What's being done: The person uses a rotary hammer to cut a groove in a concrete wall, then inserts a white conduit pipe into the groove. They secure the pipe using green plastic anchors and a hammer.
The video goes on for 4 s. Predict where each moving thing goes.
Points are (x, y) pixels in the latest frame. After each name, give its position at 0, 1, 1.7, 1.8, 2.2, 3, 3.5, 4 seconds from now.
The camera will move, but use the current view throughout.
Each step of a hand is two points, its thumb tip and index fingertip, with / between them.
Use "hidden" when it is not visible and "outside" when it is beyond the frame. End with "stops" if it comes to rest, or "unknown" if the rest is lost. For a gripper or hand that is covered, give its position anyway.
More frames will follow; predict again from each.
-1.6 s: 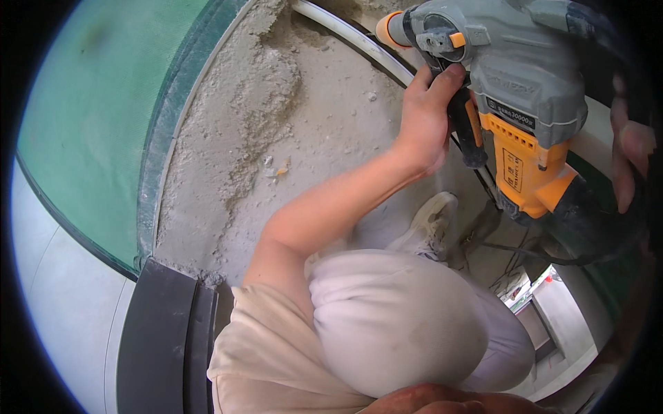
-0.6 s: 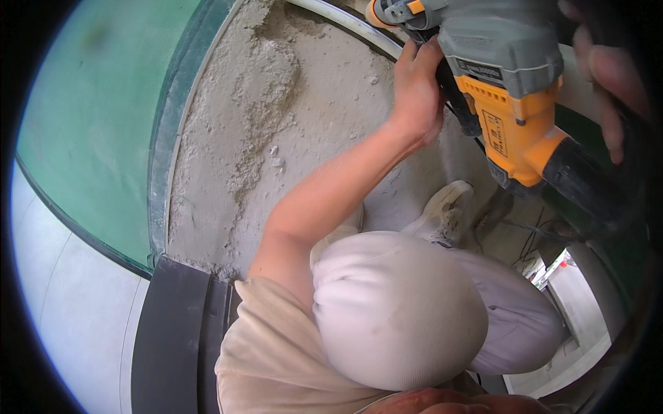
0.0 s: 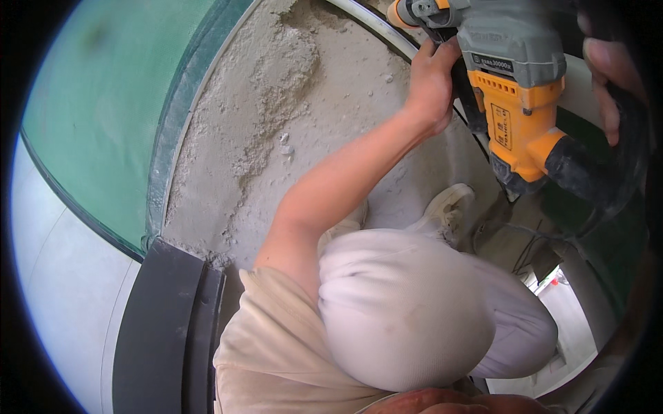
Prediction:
gray and orange rotary hammer: (510, 57) (567, 134) (520, 106) (514, 100) (512, 106) (495, 101) (494, 112) (560, 186)
left hand: (457, 41)/(465, 37) (509, 88)/(512, 86) (468, 81)/(474, 76) (466, 80)/(473, 75) (460, 78)/(467, 74) (449, 75)/(454, 71) (450, 76)/(453, 69) (503, 137)/(500, 119)

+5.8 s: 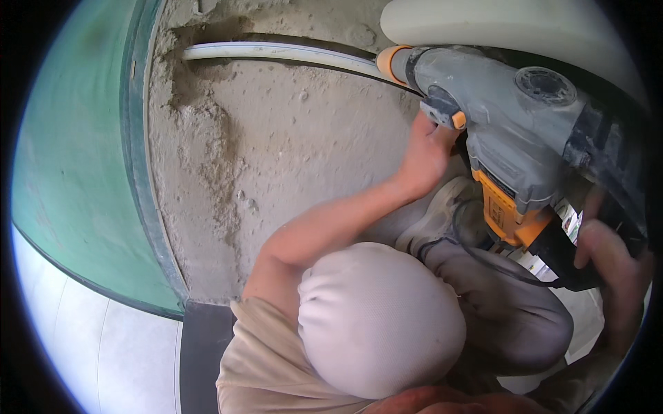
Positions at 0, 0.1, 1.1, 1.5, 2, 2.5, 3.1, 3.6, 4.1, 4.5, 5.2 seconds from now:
gray and orange rotary hammer: (518, 145) (525, 153) (521, 139) (513, 135) (510, 119) (506, 133) (501, 127) (506, 132) (559, 206) (366, 193) (376, 194)
left hand: (461, 124)/(464, 111) (465, 121)/(468, 107) (461, 99)/(466, 94) (454, 87)/(462, 83) (447, 88)/(464, 84) (452, 92)/(464, 89) (449, 85)/(456, 73) (453, 85)/(459, 74) (479, 194)/(466, 139) (295, 192)/(295, 193) (264, 184)/(259, 159)

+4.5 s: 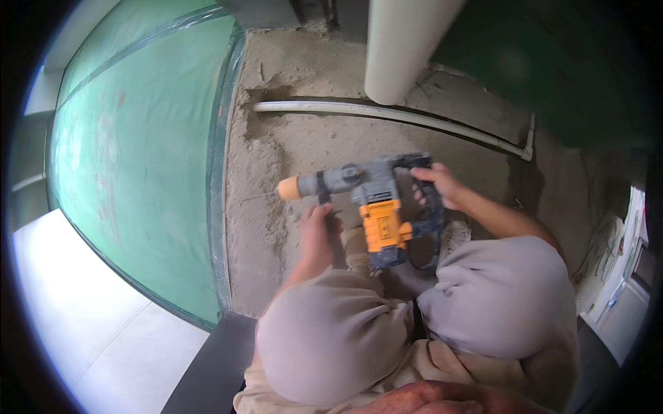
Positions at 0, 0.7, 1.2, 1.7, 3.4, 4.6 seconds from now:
gray and orange rotary hammer: (377, 197) (359, 211) stops
wooden-handled hammer: hidden hidden (575, 258) (575, 258) (575, 258) (438, 148)
left hand: (327, 205)/(328, 209) (300, 185)/(299, 173) (366, 166)/(358, 153) (459, 180)/(458, 164) (483, 231)/(496, 218) (413, 158)/(410, 143)
right hand: (414, 169)/(414, 177) (495, 239)/(495, 240) (544, 265)/(547, 261) (525, 257)/(527, 249) (557, 288)/(554, 291) (467, 177)/(461, 160)

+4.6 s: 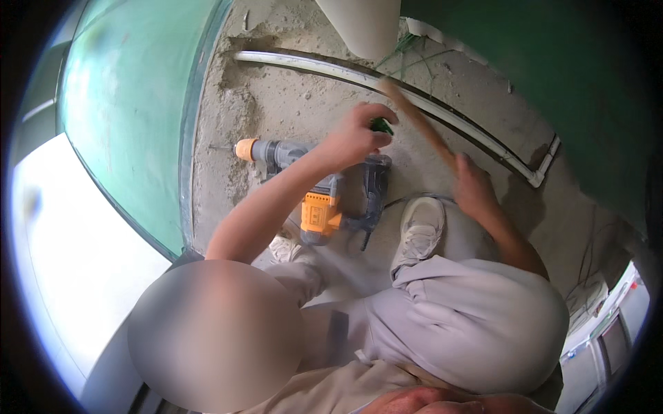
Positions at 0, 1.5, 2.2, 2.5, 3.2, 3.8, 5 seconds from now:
wooden-handled hammer: (433, 138) (380, 148) stops
block of green plastic anchors: (380, 126) (305, 118) (294, 115) stops
single green plastic anchor: hidden (382, 103) (346, 94) (298, 86) (305, 53) (303, 58) hidden
left hand: (390, 144)/(393, 124) (311, 127)/(305, 114) (233, 81)/(228, 72) (218, 75)/(213, 71) (230, 84)/(223, 72) stops
right hand: (458, 180)/(458, 159) (393, 106)/(385, 101) (356, 96)/(357, 95) (307, 80)/(315, 85) (317, 52)/(311, 47) (314, 56)/(308, 53) (311, 57)/(309, 58)

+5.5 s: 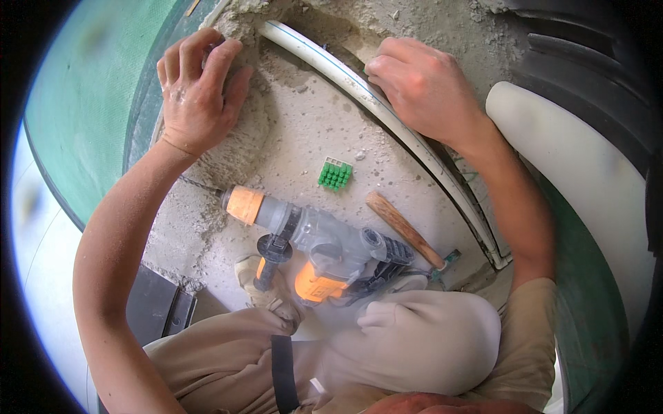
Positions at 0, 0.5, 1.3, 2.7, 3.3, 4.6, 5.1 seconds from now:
gray and orange rotary hammer: (331, 248) (331, 248) (331, 248) (331, 248) (331, 248) (329, 271) (343, 297)
wooden-handled hammer: (408, 232) (408, 232) (408, 232) (261, 198) (362, 120) (276, 95) (283, 104)
left hand: (237, 70)/(239, 41) (240, 70)/(242, 42) (240, 66)/(243, 38) (362, 279)/(415, 251) (350, 268)/(349, 249) (300, 134)/(284, 121) (300, 141)/(290, 125)
right hand: (388, 78)/(383, 78) (379, 74)/(374, 74) (377, 73)/(371, 71) (385, 263)/(374, 243) (368, 279)/(380, 205) (308, 254)/(317, 204) (373, 210)/(379, 192)

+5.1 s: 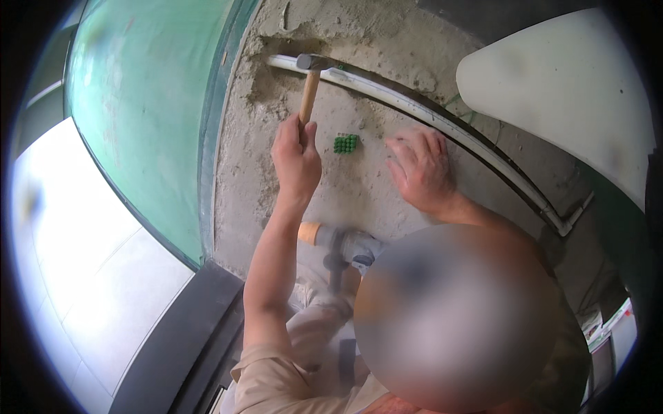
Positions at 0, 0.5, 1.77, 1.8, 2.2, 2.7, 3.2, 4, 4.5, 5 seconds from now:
wooden-handled hammer: (307, 112) (304, 112) (299, 99) (297, 100) (311, 106) (308, 106) (304, 100) (396, 174) (477, 157) (436, 209)
block of green plastic anchors: (346, 144) (346, 144) (346, 144) (346, 144) (346, 144) (346, 144) (346, 144) (346, 144) (346, 144) (367, 162)
left hand: (311, 125)/(303, 116) (310, 128)/(301, 115) (307, 114)/(302, 109) (308, 116)/(303, 111) (316, 121)/(311, 111) (315, 118)/(309, 112) (307, 112)/(301, 107) (405, 201)/(396, 186) (384, 171)/(377, 161) (373, 173)/(364, 150)
right hand: (389, 173)/(386, 153) (391, 170)/(381, 157) (392, 169)/(386, 160) (392, 169)/(386, 159) (393, 168)/(386, 159) (395, 167)/(387, 159) (393, 165)/(386, 157) (409, 180)/(402, 163) (467, 157)/(461, 137) (405, 168)/(404, 150)

